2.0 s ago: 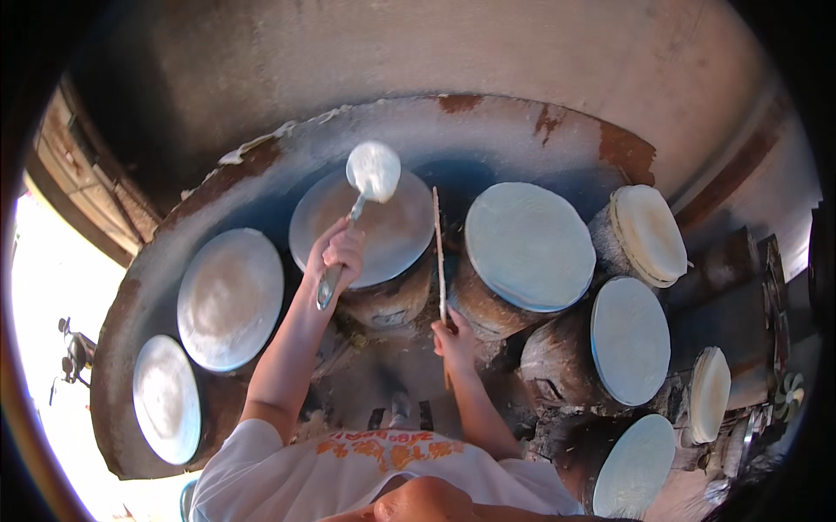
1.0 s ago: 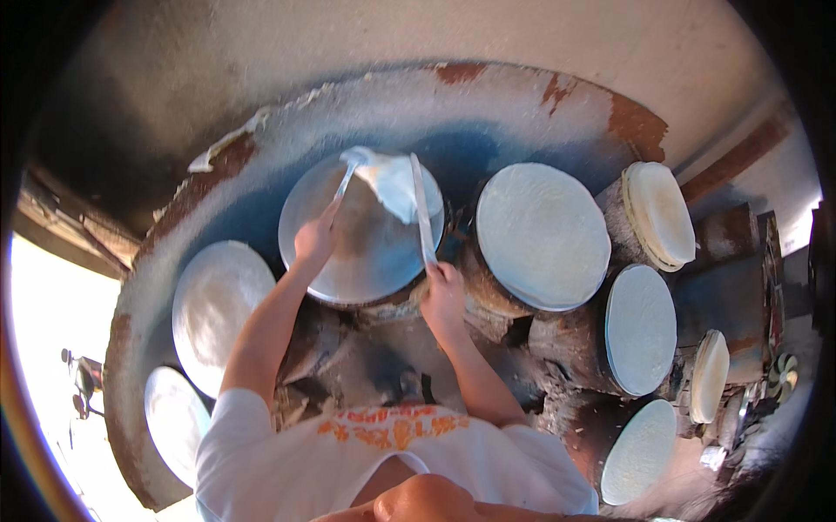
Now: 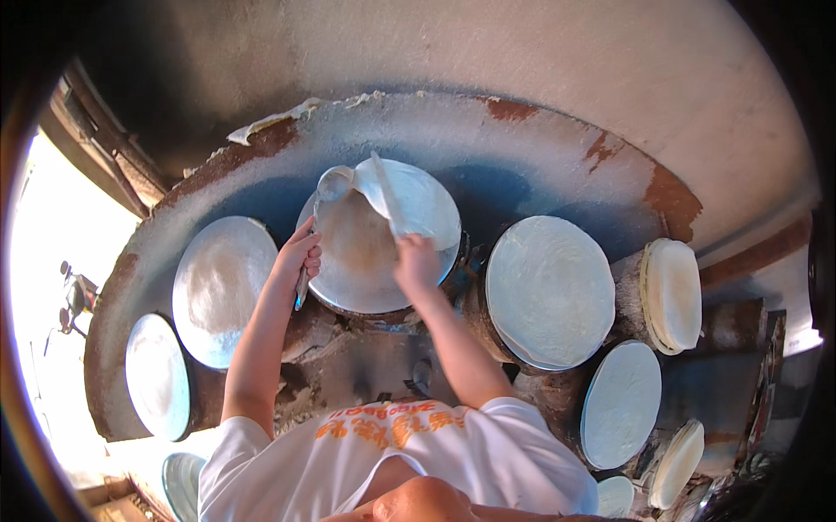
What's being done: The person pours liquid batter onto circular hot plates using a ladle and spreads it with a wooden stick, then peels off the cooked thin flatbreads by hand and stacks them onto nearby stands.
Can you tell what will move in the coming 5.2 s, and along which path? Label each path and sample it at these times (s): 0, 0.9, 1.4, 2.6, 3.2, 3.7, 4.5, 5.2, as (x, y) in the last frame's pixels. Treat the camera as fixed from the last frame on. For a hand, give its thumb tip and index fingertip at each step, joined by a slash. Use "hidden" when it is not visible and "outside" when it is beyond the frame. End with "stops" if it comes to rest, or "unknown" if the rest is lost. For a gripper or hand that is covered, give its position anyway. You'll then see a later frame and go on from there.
metal ladle: (317, 219) (316, 244) (300, 235) (346, 304) (231, 300) (215, 320) (364, 280) (356, 251)
flat wooden spreading stick: (392, 209) (369, 216) (356, 220) (425, 224) (306, 298) (376, 298) (428, 279) (423, 285)
left hand: (319, 238)/(314, 221) (311, 285)/(317, 261) (321, 286)/(301, 264) (356, 350)/(341, 322) (236, 348)/(237, 309) (232, 377)/(224, 332) (364, 322)/(361, 282) (356, 251)/(349, 262)
right hand: (410, 262)/(406, 244) (407, 239)/(392, 229) (406, 236)/(393, 232) (481, 255)/(469, 245) (304, 321)/(309, 314) (364, 317)/(367, 308) (441, 319)/(445, 304) (452, 331)/(454, 316)

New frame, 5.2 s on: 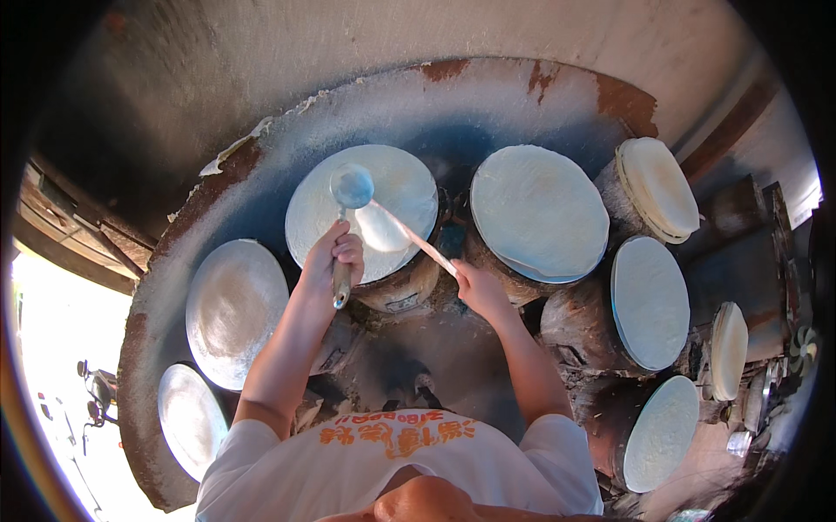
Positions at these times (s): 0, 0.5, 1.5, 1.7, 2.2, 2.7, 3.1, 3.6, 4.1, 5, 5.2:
metal ladle: (344, 219) (343, 272) (239, 303) (223, 290) (213, 292) (195, 317) (191, 339) (199, 371) (200, 386) (247, 412) (243, 420)
flat wooden spreading stick: (418, 241) (350, 255) (297, 306) (282, 295) (259, 291) (254, 285) (244, 279) (221, 307) (220, 326) (229, 332) (235, 335)
left hand: (344, 220)/(341, 230) (337, 276)/(330, 287) (240, 311)/(241, 298) (232, 304)/(227, 285) (224, 305)/(215, 289) (209, 340)/(196, 320) (209, 356)/(194, 341) (222, 385)/(204, 375) (229, 402)/(208, 394) (280, 434)/(256, 422) (278, 441)/(257, 433)
right hand: (460, 274)/(457, 261) (400, 300)/(401, 277) (315, 342)/(307, 323) (303, 328)/(296, 308) (290, 325)/(279, 309) (290, 325)/(279, 314) (283, 308)/(272, 300) (266, 309)/(253, 310) (262, 314)/(252, 318) (265, 293)/(255, 298) (271, 290)/(260, 299)

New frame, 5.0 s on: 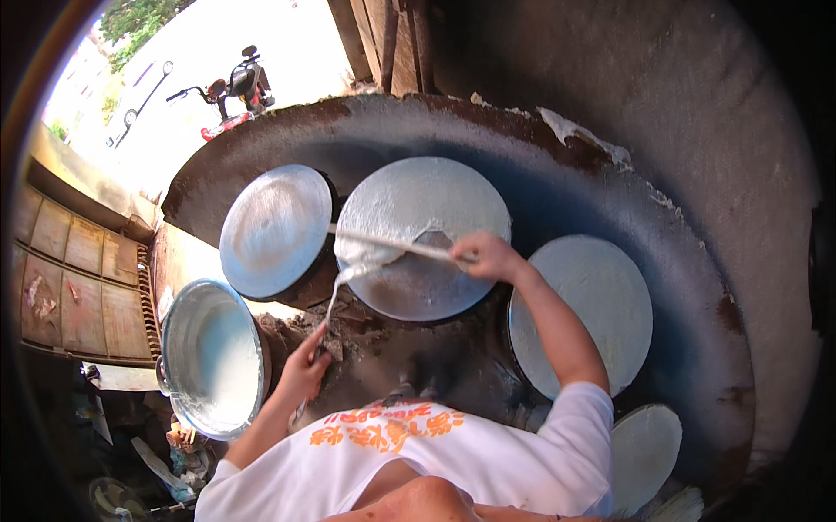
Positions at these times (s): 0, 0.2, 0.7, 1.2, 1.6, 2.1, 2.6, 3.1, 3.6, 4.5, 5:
metal ladle: (329, 313) (318, 313) (341, 304) (236, 285) (211, 303) (232, 302) (305, 282) (355, 283) (370, 264) (360, 236) (376, 237)
flat wooden spreading stick: (398, 244) (401, 257) (463, 262) (329, 273) (381, 317) (413, 343) (450, 337) (473, 283) (453, 261) (446, 285) (477, 310)
left hand: (331, 361)/(325, 327) (322, 365)/(314, 332) (341, 352)/(334, 318) (240, 327)/(242, 289) (219, 350)/(218, 310) (237, 353)/(237, 312) (301, 341)/(302, 296) (350, 337)/(351, 291) (356, 322)/(358, 277) (346, 247)/(354, 240) (380, 234)/(372, 246)
right hand: (464, 267)/(452, 257) (472, 276)/(456, 267) (495, 295)/(487, 283) (325, 293)/(329, 286) (368, 336)/(377, 332) (405, 375)/(411, 365) (448, 380)/(452, 367) (481, 338)/(482, 327) (464, 311)/(472, 295) (451, 346)/(460, 331) (457, 368)/(465, 357)

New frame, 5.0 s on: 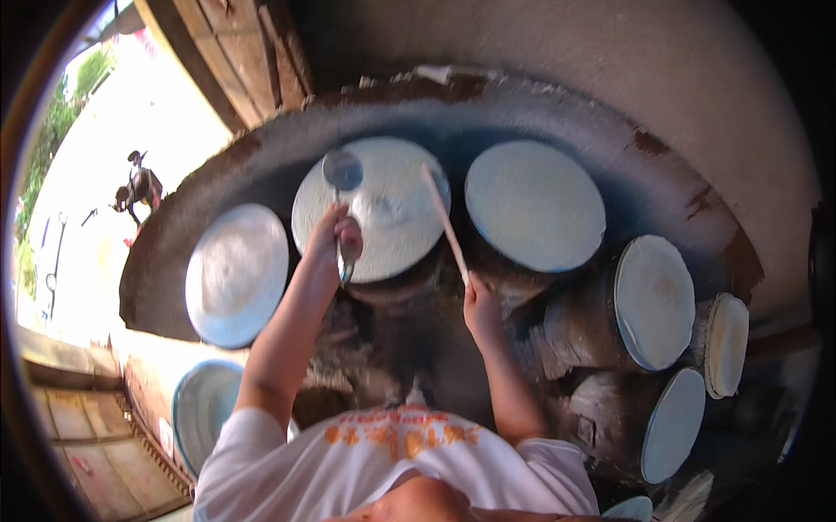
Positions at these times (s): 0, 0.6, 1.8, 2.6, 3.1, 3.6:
metal ladle: (340, 206) (303, 237) (265, 408) (84, 455) (166, 458) (162, 333)
flat wooden spreading stick: (449, 235) (394, 246) (273, 407) (114, 413) (202, 424) (203, 302)
left hand: (341, 204)/(339, 215) (289, 255)/(287, 283) (269, 409)/(265, 404) (92, 461)/(110, 480) (177, 466)/(187, 484) (158, 333)/(159, 358)
right hand: (461, 293)/(462, 280) (428, 295)/(428, 279) (295, 414)/(294, 407) (149, 424)/(138, 420) (243, 438)/(235, 437) (254, 357)/(243, 339)

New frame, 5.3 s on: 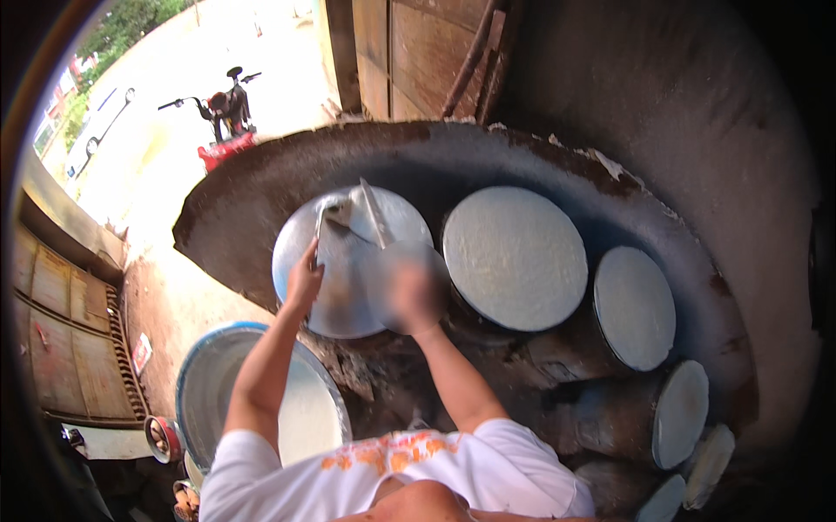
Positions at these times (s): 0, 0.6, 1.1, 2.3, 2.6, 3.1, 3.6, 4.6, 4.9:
metal ladle: (317, 235) (293, 271) (304, 281) (257, 320) (259, 323) (299, 325) (207, 346) (237, 368) (267, 331)
flat wooden spreading stick: (380, 228) (373, 231) (382, 214) (344, 266) (342, 271) (370, 254) (282, 314) (396, 323) (351, 323)
left hand: (317, 270)/(312, 243) (288, 288)/(286, 314) (303, 295)/(305, 318) (270, 344)/(259, 325) (274, 350)/(260, 334) (319, 346)/(300, 330) (229, 392)/(210, 355) (261, 412)/(241, 371) (294, 379)/(274, 340)
right hand: (401, 275)/(397, 270) (395, 272)/(391, 260) (418, 253)/(409, 246) (407, 265)/(393, 261) (407, 262)/(389, 258) (425, 271)/(413, 264) (290, 336)/(291, 332) (405, 344)/(405, 335) (395, 360)/(388, 351)

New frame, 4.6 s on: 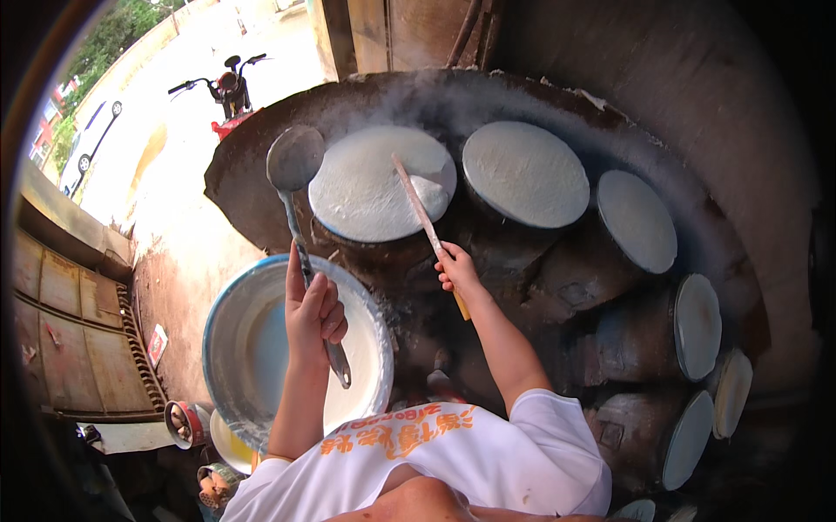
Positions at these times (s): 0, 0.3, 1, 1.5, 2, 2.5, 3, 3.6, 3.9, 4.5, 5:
metal ladle: (295, 235) (327, 200) (404, 159) (398, 155) (383, 165) (387, 208) (297, 321) hidden hidden hidden hidden
flat wooden spreading stick: (428, 232) (387, 233) (434, 178) (440, 186) (456, 195) (433, 169) (453, 280) (727, 332) (725, 335) (733, 317) (761, 342)
thin round flatbread: (698, 326) (698, 326) (698, 326) (698, 326) (698, 326) (698, 326) (698, 326) (698, 326) (698, 326) (699, 327) (733, 339)
left hand: (317, 277)/(297, 244) (352, 242)/(331, 213) (424, 194)/(398, 168) (396, 160)/(391, 174) (387, 164)/(381, 176) (372, 219)/(371, 242) (295, 318)/(289, 325) (471, 240)/(468, 241) (586, 204)/(585, 194) (709, 298)/(713, 295) (744, 284)/(743, 284)
right hand: (439, 249)/(437, 244) (430, 266)/(423, 260) (462, 195)/(459, 191) (470, 229)/(469, 221) (475, 225)/(473, 217) (451, 220)/(453, 207) (487, 323)/(485, 305) (700, 361)/(705, 365) (705, 365)/(706, 365) (717, 360)/(722, 359) (730, 379)/(731, 387)

